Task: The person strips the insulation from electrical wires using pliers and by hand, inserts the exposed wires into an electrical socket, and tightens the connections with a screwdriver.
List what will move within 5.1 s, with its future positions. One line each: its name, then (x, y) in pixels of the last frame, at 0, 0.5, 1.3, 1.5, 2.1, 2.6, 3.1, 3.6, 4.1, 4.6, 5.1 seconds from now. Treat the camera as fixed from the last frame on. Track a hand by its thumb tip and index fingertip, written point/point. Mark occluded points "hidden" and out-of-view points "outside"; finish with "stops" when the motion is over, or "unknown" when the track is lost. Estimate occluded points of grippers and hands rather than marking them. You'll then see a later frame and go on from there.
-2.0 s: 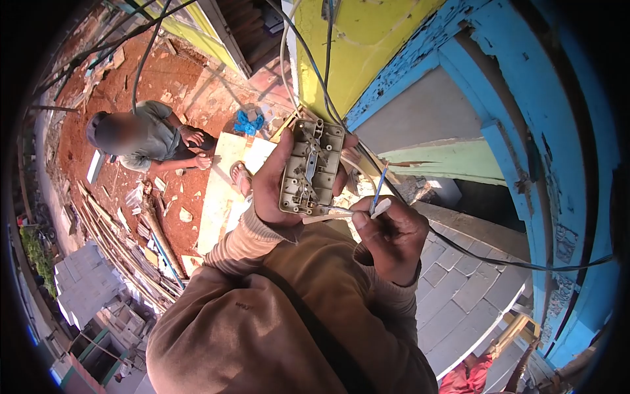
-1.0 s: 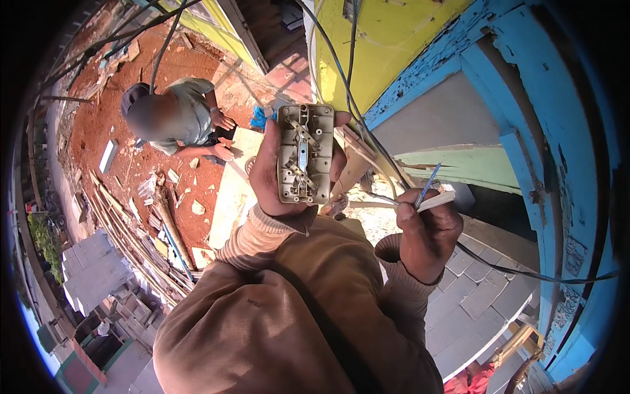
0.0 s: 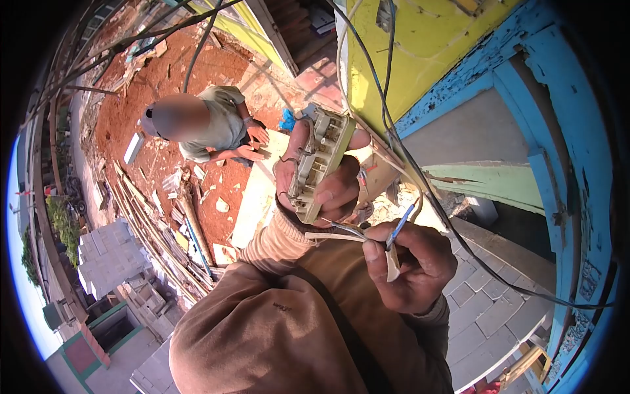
open beige electrical socket base: (321, 164) (322, 159) (317, 154) (314, 153) (321, 156) (332, 156) (331, 149) (349, 148) (365, 155) (386, 159) (383, 164)
white sheathed cable with stripped wires: (388, 247) (384, 243) (373, 237) (372, 234) (362, 234) (358, 224) (385, 194) (403, 181) (421, 181) (433, 185) (427, 193)
left hand: (293, 124)/(366, 130) (286, 121)/(366, 125) (268, 121)/(365, 115) (269, 118)/(362, 107) (282, 125)/(373, 123) (305, 120)/(380, 117) (300, 117)/(359, 109) (310, 117)/(380, 119) (314, 130)/(409, 132) (340, 134)/(415, 130) (341, 135)/(421, 151)
right hand: (366, 249)/(373, 235) (362, 242)/(368, 225) (358, 240)/(365, 213) (357, 240)/(372, 219) (358, 238)/(366, 216) (363, 229)/(364, 210) (378, 208)/(379, 191) (390, 186)/(390, 171) (411, 181)/(426, 165) (464, 211)/(487, 197) (557, 213)/(561, 215)

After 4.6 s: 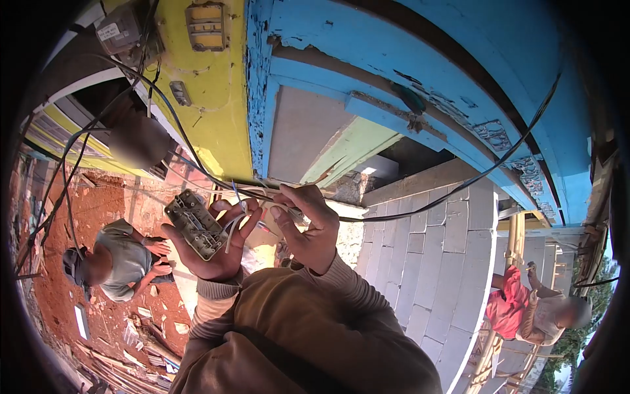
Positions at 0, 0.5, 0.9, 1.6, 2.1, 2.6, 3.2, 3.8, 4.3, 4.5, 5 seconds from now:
open beige electrical socket base: (196, 225) (193, 230) (183, 230) (175, 229) (183, 236) (189, 224) (188, 231) (179, 227) (182, 227) (192, 232) (205, 230)
white sheathed cable with stripped wires: (242, 213) (238, 223) (226, 215) (202, 224) (203, 221) (206, 221) (203, 231) (194, 220) (203, 222) (222, 232) (245, 236)
screwdriver with stars-and-stripes handle: hidden hidden hidden hidden hidden hidden (253, 246) (259, 225) (251, 242) (263, 242) (325, 220)
left hand: (162, 231)/(197, 192) (162, 231)/(204, 204) (154, 233)/(185, 196) (160, 238)/(184, 212) (170, 251)/(181, 226) (184, 223)/(205, 229) (189, 231)/(202, 236) (165, 233)/(187, 218) (165, 229)/(186, 212) (174, 229)/(200, 211) (223, 226)/(220, 212)
right hand: (279, 210)/(283, 186) (394, 126)/(403, 123) (375, 146)/(381, 141) (273, 241)/(279, 240) (255, 230)/(258, 228) (261, 230)/(263, 228) (256, 245)/(257, 242) (254, 229)/(260, 220) (251, 245)/(257, 228) (264, 248)/(268, 227) (328, 216)/(341, 201)

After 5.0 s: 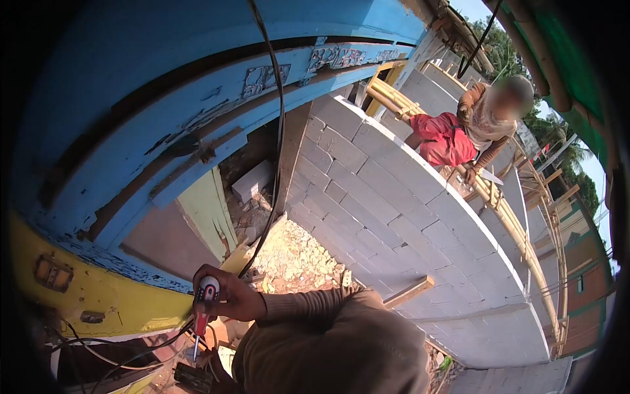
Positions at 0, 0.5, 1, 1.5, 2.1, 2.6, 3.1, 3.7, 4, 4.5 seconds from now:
open beige electrical socket base: (192, 377) hidden hidden hidden (185, 369) (182, 382) (182, 391) (179, 383) (184, 392) outside
white sheathed cable with stripped wires: (213, 353) (201, 339) hidden hidden (199, 353) (184, 366) (183, 375) (185, 367) (193, 376) (198, 381)
screwdriver with stars-and-stripes handle: (203, 313) (241, 278) (429, 145) (409, 151) (371, 162) hidden hidden (247, 327) (211, 367) (186, 377)
small yellow lighter: hidden hidden hidden hidden (354, 119) outside outside hidden hidden hidden
left hand: (193, 365)/(186, 357) (213, 342)/(190, 349) (220, 337)/(197, 347) (198, 348)/(183, 338) (173, 372)/(178, 350) (172, 390)/(173, 373) outside/(172, 380) (169, 389)/(170, 372) outside/(177, 377) outside/(176, 382)
right hand: (200, 310)/(197, 290) (229, 256)/(231, 252) (420, 133)/(423, 137) (468, 121)/(476, 125) (377, 121)/(370, 125) (242, 357)/(239, 351) outside/(231, 391) (250, 333)/(244, 329) (200, 366)/(194, 340) (165, 379)/(147, 348)

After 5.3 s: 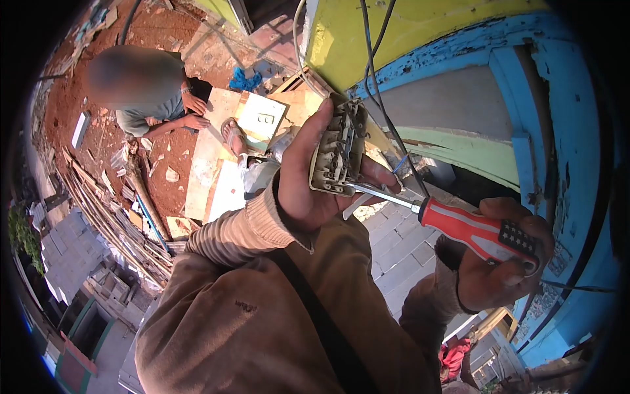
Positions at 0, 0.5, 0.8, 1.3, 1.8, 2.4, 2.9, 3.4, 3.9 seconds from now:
open beige electrical socket base: (338, 146) (340, 145) (344, 144) (348, 144) (349, 139) (350, 142) (340, 145) (335, 129) (346, 132)
white sheathed cable with stripped wires: (392, 177) (394, 176) (395, 177) (389, 190) (390, 184) (392, 185) (389, 197) (398, 180) (399, 180)
screwdriver with stars-and-stripes handle: (455, 223) (459, 217) (460, 215) (487, 200) (500, 184) (500, 184) (500, 260) (426, 207) (422, 205)
left hand: (316, 106)/(378, 123) (319, 106)/(380, 126) (327, 106)/(377, 131) (326, 101)/(386, 126) (320, 96)/(389, 116) (317, 100)/(397, 120) (315, 93)/(376, 122) (306, 89)/(387, 120) (308, 89)/(392, 107)
right hand: (531, 285)/(527, 204) (532, 268)/(531, 198) (524, 283)/(533, 198) (528, 250)/(538, 144) (531, 225)/(554, 138) (535, 200)/(565, 124) (547, 257)/(550, 199) (388, 197)/(411, 165) (392, 185)/(408, 173)

